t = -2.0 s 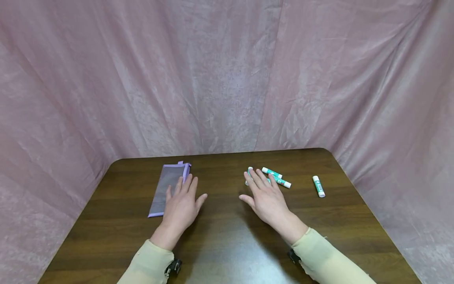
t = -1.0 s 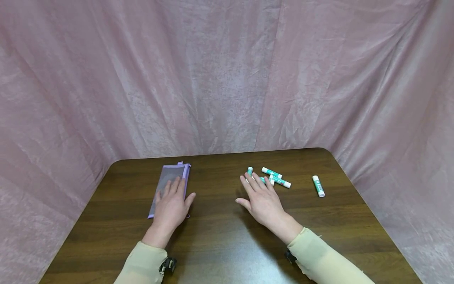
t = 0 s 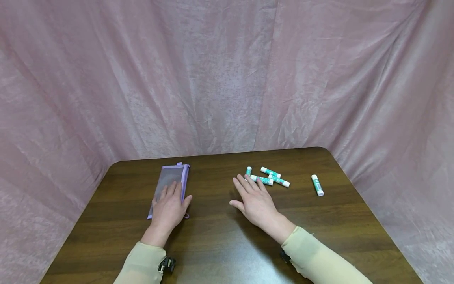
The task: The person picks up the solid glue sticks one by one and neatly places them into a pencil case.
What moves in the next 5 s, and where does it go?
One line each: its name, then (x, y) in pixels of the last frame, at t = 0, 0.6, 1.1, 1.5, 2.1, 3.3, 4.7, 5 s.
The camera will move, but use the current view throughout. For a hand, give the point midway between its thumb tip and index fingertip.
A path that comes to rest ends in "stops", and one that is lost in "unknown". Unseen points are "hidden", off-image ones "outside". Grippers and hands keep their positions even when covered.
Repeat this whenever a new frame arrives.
purple mesh pencil case: (168, 190) (168, 190) (168, 190) (168, 190) (168, 190) (175, 191) (183, 191) (185, 191)
left hand: (184, 189) (183, 191) (182, 193) (181, 193) (180, 195) (187, 195) (194, 197) (196, 197)

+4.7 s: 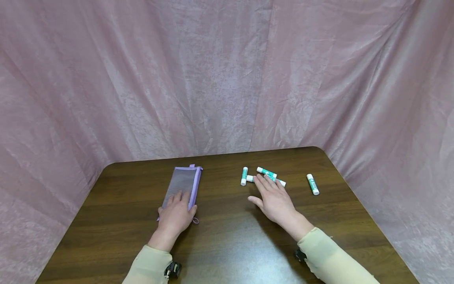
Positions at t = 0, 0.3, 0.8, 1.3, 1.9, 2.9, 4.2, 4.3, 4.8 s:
purple mesh pencil case: (179, 192) (181, 192) (184, 193) (186, 194) (188, 194) (191, 195) (196, 195) stops
left hand: (191, 198) (192, 198) (195, 200) (197, 201) (199, 202) (202, 204) (207, 205) stops

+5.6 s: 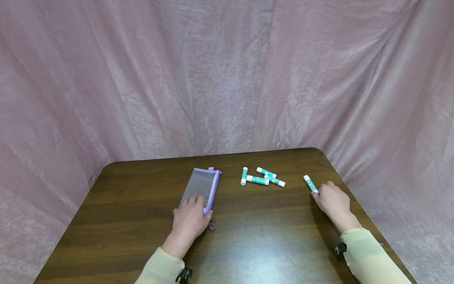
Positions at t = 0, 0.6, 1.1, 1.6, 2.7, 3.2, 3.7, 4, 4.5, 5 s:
green and white glue stick: (311, 185) (310, 185) (311, 185) (310, 185) (310, 184) (310, 184) (309, 182) (307, 180) (300, 175) (292, 176)
left hand: (205, 205) (204, 208) (203, 211) (199, 214) (199, 209) (200, 207) (200, 207) (200, 206) (201, 205) (204, 204)
right hand: (314, 196) (315, 196) (314, 196) (314, 196) (314, 196) (315, 194) (315, 189) (312, 187) (306, 182) (298, 182)

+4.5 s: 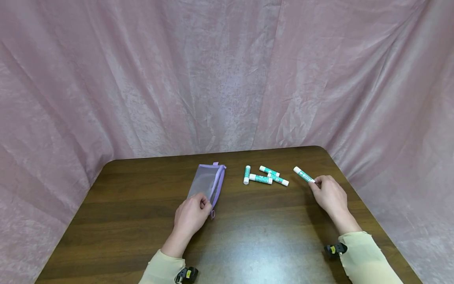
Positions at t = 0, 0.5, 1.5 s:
green and white glue stick: (304, 175) (296, 176) (276, 179)
right hand: (310, 182) (302, 181) (283, 184)

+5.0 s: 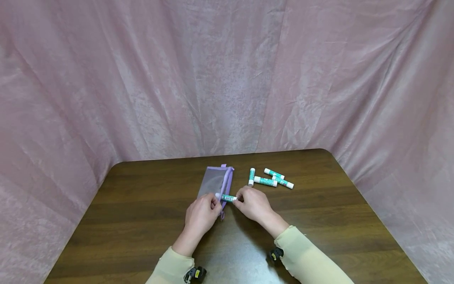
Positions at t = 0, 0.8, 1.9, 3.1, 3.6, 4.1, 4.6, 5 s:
green and white glue stick: (226, 197) (222, 197) (216, 197) (212, 198) stops
right hand: (233, 200) (228, 199) (222, 199) stops

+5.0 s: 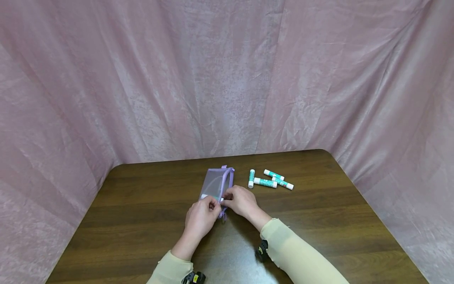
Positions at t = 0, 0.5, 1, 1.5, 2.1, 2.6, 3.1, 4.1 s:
right hand: (220, 200) (221, 199) (223, 198) (229, 193) (237, 181) (241, 179) (245, 179) (248, 182)

